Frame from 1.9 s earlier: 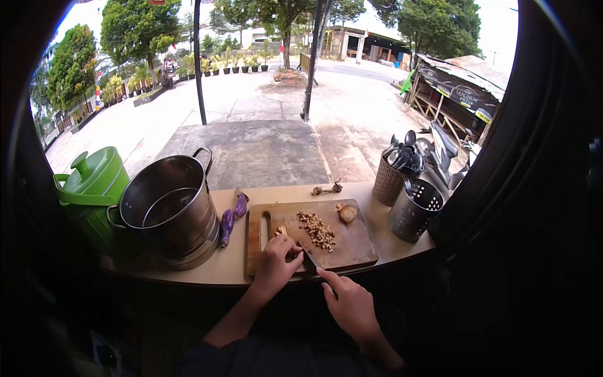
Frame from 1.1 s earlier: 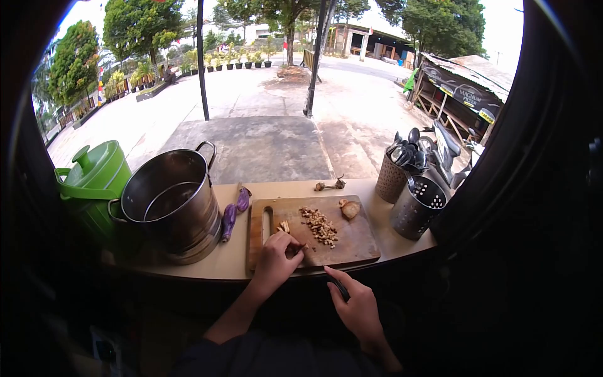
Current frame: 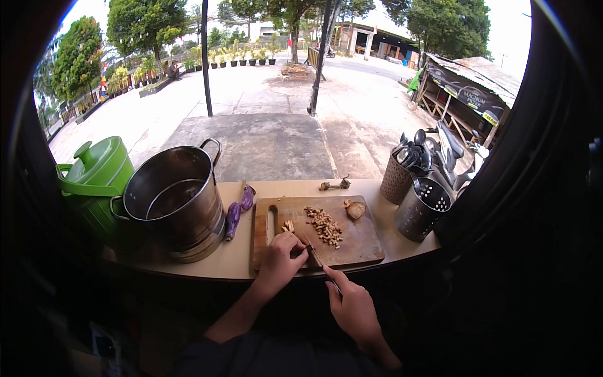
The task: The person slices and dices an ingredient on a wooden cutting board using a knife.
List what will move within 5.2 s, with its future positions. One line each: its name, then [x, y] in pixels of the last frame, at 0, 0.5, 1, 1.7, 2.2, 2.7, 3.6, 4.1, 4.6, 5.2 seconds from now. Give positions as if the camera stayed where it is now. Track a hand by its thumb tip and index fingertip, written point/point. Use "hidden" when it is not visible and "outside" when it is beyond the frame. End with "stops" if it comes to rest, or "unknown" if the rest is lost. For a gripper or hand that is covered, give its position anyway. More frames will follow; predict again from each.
black-handled kitchen knife: [322, 267] [324, 265] [326, 267] [312, 256] [312, 259] [317, 258] [319, 261] [318, 257] [317, 254] [315, 252]
right hand: [328, 284]/[327, 269] [330, 283]/[329, 269] [331, 282]/[331, 265] [318, 273]/[317, 252] [321, 279]/[320, 261] [322, 281]/[320, 263] [323, 279]/[324, 262] [323, 274]/[323, 260] [322, 269]/[321, 255] [320, 269]/[320, 255]

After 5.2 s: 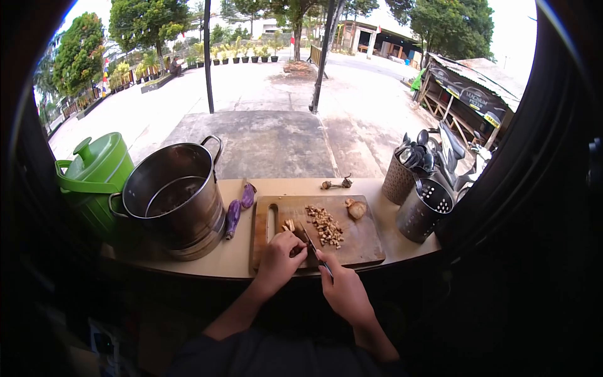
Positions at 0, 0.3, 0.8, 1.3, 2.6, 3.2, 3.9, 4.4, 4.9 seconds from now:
black-handled kitchen knife: [316, 252] [316, 250] [319, 253] [332, 250] [322, 253] [319, 252] [324, 265] [320, 257] [333, 257]
right hand: [321, 269]/[321, 255] [320, 268]/[321, 254] [323, 269]/[322, 255] [336, 265]/[336, 250] [327, 270]/[326, 253] [324, 268]/[322, 252] [330, 279]/[328, 263] [326, 276]/[324, 260] [337, 275]/[346, 260]

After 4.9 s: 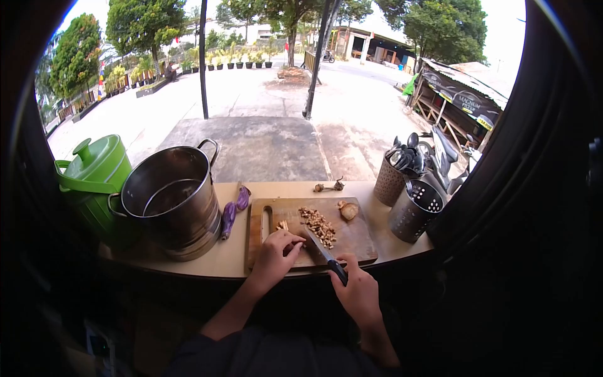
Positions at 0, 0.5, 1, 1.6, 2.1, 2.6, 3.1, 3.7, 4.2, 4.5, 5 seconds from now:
black-handled kitchen knife: [326, 255] [327, 256] [348, 271] [340, 258] [335, 262] [327, 263] [310, 266] [305, 269] [299, 261] [304, 268] [299, 267]
bunch of pale brown vegetable strips: [283, 226] hidden hidden [283, 228] [284, 231] [283, 233] [283, 244] stops
left hand: [300, 248]/[301, 243] [308, 256]/[323, 243] [294, 236]/[313, 226] [274, 229]/[286, 220] [283, 233]/[282, 228] [289, 239]/[285, 232] [288, 249]/[286, 241] stops
right hand: [330, 273]/[339, 259] [333, 274]/[345, 264] [354, 290]/[367, 277] [343, 268]/[350, 257] [341, 274]/[348, 263] [332, 276]/[338, 264] [318, 286]/[319, 269] [310, 287]/[310, 271] [302, 275]/[304, 260] [309, 280]/[311, 265] [300, 278]/[302, 265]

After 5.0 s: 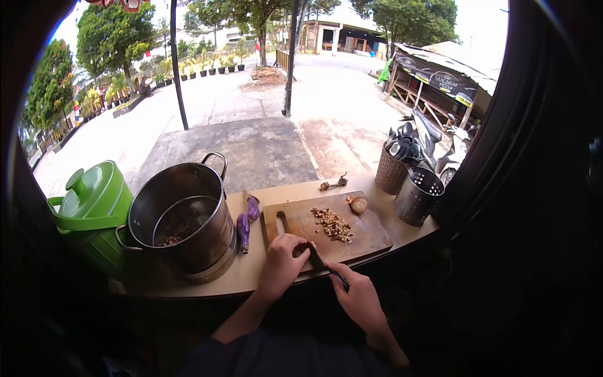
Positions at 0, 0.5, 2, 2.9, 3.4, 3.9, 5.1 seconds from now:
black-handled kitchen knife: [328, 267] [322, 256] [323, 254] [320, 249] [313, 256] [318, 252] [309, 253]
right hand: [331, 276]/[330, 264] [328, 268]/[326, 254] [328, 266]/[327, 251] [325, 261]/[322, 246] [321, 269]/[319, 257] [323, 265]/[321, 252] [315, 264]/[313, 251]

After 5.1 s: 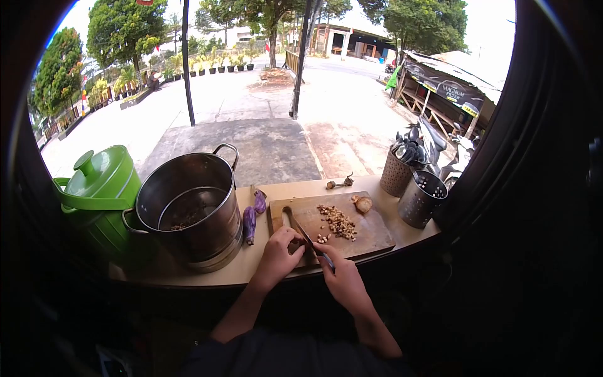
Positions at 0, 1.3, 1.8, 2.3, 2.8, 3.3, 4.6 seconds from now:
black-handled kitchen knife: [314, 247] [332, 244] [344, 252] [338, 269] [358, 232] [359, 219] [365, 190]
left hand: [302, 247]/[299, 240] [318, 242]/[327, 232] [323, 241]/[333, 228] [317, 223]/[322, 217] [334, 221]/[336, 207] [333, 218]/[327, 213] [327, 218]/[328, 213]
right hand: [320, 258]/[318, 245] [337, 259]/[352, 250] [348, 265]/[359, 256] [345, 284]/[350, 269] [364, 240]/[365, 232] [373, 232]/[373, 222] [364, 207]/[373, 206]

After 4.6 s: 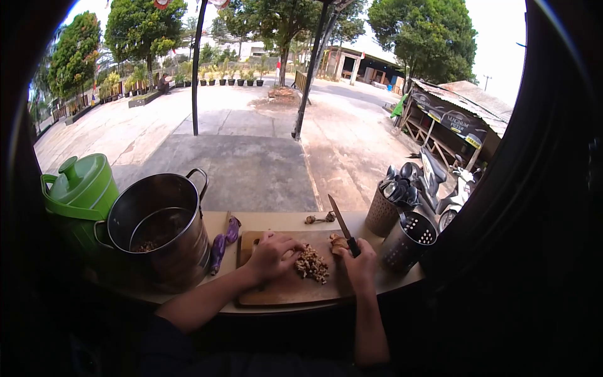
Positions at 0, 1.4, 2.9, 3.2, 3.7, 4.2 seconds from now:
black-handled kitchen knife: [345, 229] [323, 275] [341, 277] [326, 287] [314, 289] [312, 283]
round brown vegetable slice: [339, 246] hidden [297, 269] [297, 269] [292, 274] [293, 272]
pile of diced vegetable: [312, 264] [311, 257] [322, 255] stops
left hand: [298, 257]/[300, 251] [295, 242]/[297, 235] [296, 262]/[305, 239] [296, 277]/[297, 265] [296, 284]/[296, 271] [296, 281]/[294, 271]
right hand: [341, 248]/[352, 247] [329, 285]/[337, 282] [348, 292]/[351, 280] [334, 304]/[335, 288] [321, 307]/[320, 289] [318, 299]/[317, 284]

